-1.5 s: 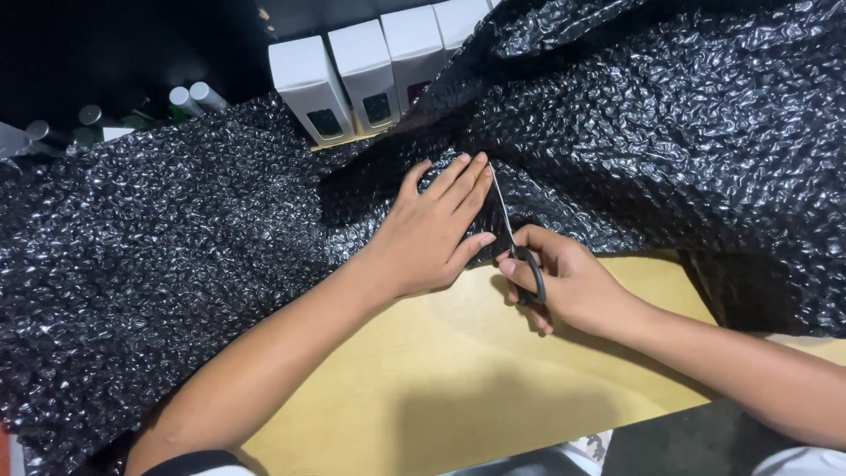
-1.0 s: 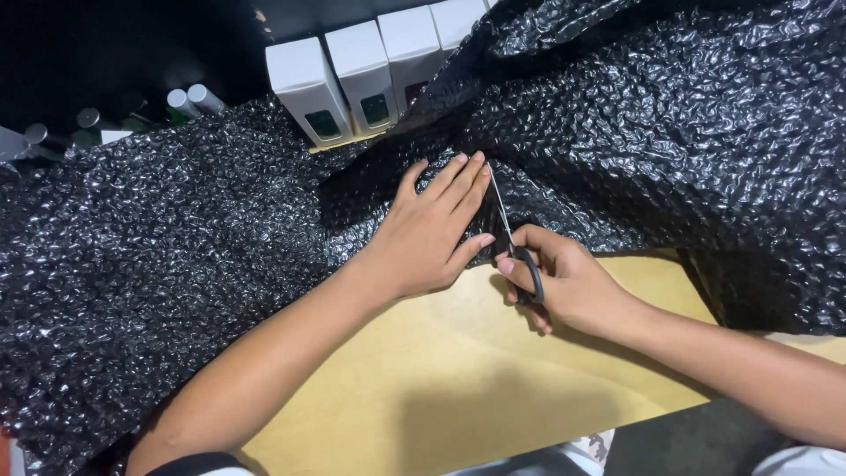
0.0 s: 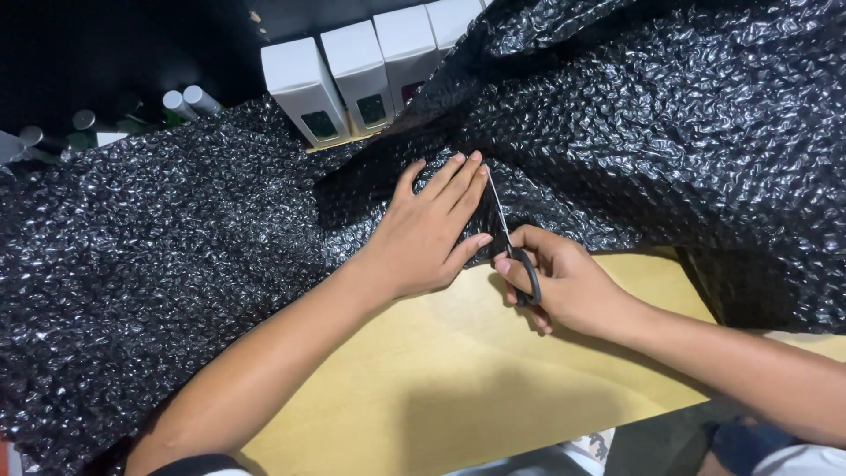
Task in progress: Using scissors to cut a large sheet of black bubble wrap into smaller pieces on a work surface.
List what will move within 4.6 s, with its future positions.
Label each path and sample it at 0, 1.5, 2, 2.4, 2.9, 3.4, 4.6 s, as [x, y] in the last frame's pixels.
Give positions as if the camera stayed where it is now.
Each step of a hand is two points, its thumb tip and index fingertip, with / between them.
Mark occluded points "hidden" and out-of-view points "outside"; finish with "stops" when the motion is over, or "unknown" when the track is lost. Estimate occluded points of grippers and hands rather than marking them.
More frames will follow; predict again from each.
black-handled scissors: [509, 245] [509, 244] [510, 244] [510, 243] [528, 268] [570, 192] [556, 259]
large black bubble wrap sheet: [617, 145] [614, 144] [617, 144] [618, 143] [625, 151] [649, 154] [627, 155]
left hand: [489, 239]/[486, 174] [489, 239]/[485, 175] [490, 240]/[484, 173] [490, 239]/[484, 172] [490, 242]/[481, 175] [490, 259]/[491, 179] [492, 265]/[498, 176]
right hand: [496, 266]/[493, 269] [494, 267]/[492, 267] [496, 265]/[494, 269] [495, 261]/[492, 266] [518, 294]/[524, 305] [534, 246]/[542, 197] [560, 276]/[550, 288]

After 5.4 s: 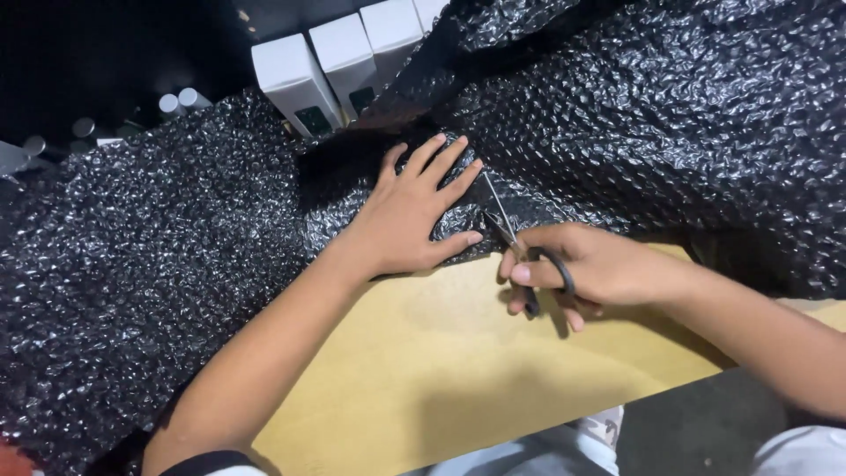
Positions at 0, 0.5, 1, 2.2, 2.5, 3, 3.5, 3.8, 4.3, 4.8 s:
black-handled scissors: [517, 245] [504, 251] [504, 236] [500, 229] stops
large black bubble wrap sheet: [616, 132] [609, 134] [603, 133] [595, 132] stops
left hand: [478, 237]/[481, 162] [473, 220]/[479, 162] [475, 263]/[466, 206] [467, 251]/[459, 243] [474, 255]/[461, 248] stops
right hand: [505, 268]/[505, 284] [485, 285]/[492, 283] [491, 263]/[493, 273] [492, 267]/[490, 273] [487, 267]/[489, 270] [486, 268]/[492, 276] [484, 268]/[492, 275] stops

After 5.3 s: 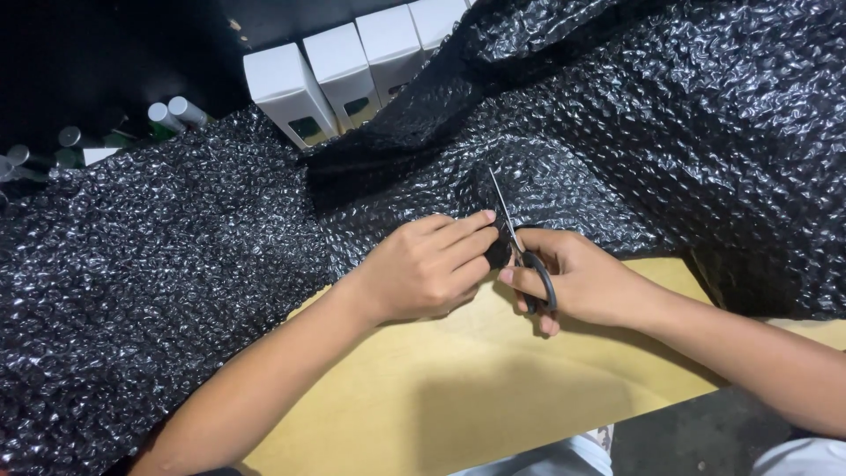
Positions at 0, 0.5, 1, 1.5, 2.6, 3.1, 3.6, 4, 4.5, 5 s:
black-handled scissors: [516, 245] [516, 244] [571, 270] [549, 180] [574, 218] [582, 229] [537, 227] [526, 223] [515, 224] [513, 220]
large black bubble wrap sheet: [619, 145] [620, 145] [618, 141] [636, 148] [650, 119] [646, 125] [640, 123] [629, 118] [630, 112] [633, 120]
left hand: [488, 273]/[476, 268] [488, 274]/[476, 267] [465, 271]/[456, 240] [481, 242]/[484, 173] [475, 257]/[480, 182] [468, 253]/[491, 174] [469, 225]/[485, 173] [465, 233]/[486, 175] [467, 230]/[479, 190] [479, 241]/[486, 209]
right hand: [498, 279]/[508, 293] [500, 277]/[509, 291] [588, 299]/[594, 317] [530, 225]/[537, 180] [571, 253]/[517, 230] [589, 255]/[575, 275] [531, 235]/[523, 271] [514, 257]/[515, 258] [498, 248]/[500, 251] [499, 247]/[509, 249]

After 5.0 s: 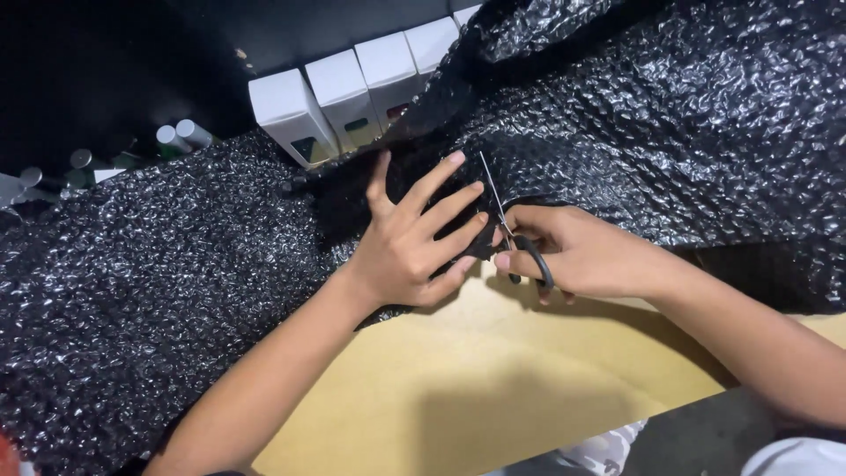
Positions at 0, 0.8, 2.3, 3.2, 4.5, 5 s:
black-handled scissors: [508, 233] [534, 261] [514, 266] stops
large black bubble wrap sheet: [616, 138] [611, 152] [606, 161] stops
left hand: [476, 253]/[482, 223] [456, 209]/[439, 149] [485, 252]/[490, 194] [487, 257]/[484, 185] stops
right hand: [495, 259]/[505, 261] [534, 289]/[537, 295] [506, 294]/[503, 289] [502, 291]/[499, 294] stops

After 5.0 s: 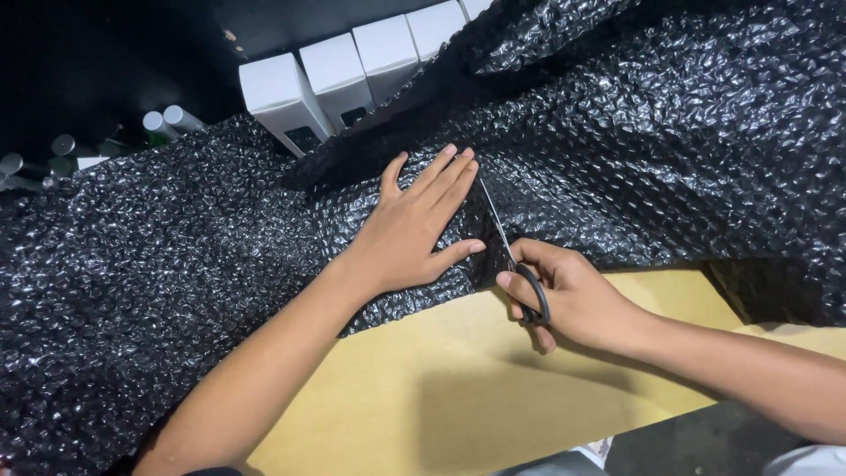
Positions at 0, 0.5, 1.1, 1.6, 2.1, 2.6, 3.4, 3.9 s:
left hand: [485, 248]/[478, 168] [485, 251]/[484, 172] [485, 255]/[485, 175] [485, 260]/[485, 180] [484, 262]/[486, 187] [484, 263]/[488, 196] [492, 260]/[487, 186] [491, 260]/[483, 186]

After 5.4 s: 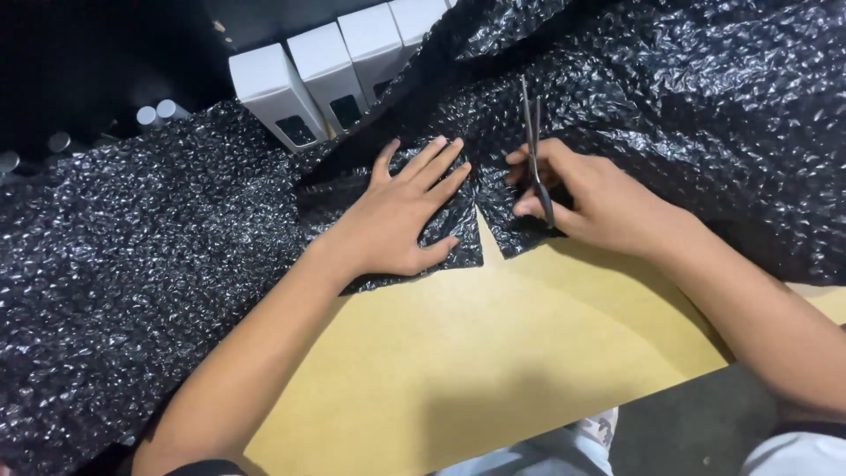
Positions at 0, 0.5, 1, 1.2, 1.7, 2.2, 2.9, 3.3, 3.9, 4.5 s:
black-handled scissors: [534, 156] [521, 188] [519, 186] [515, 189] [528, 239] [509, 237] [497, 231] stops
large black bubble wrap sheet: [611, 138] [610, 131] [606, 137] [603, 136] [598, 138] [589, 141] stops
left hand: [457, 242]/[469, 166] [453, 248]/[463, 172] [465, 281]/[456, 202] [456, 254]/[457, 205] [431, 201]/[440, 199] [462, 251]/[447, 244] [472, 264]/[467, 252] stops
right hand: [522, 212]/[512, 166] [503, 242]/[497, 189] [504, 235]/[501, 186] [503, 237]/[499, 189] [538, 239]/[508, 278] [504, 253]/[503, 280] [484, 255]/[488, 273] stops

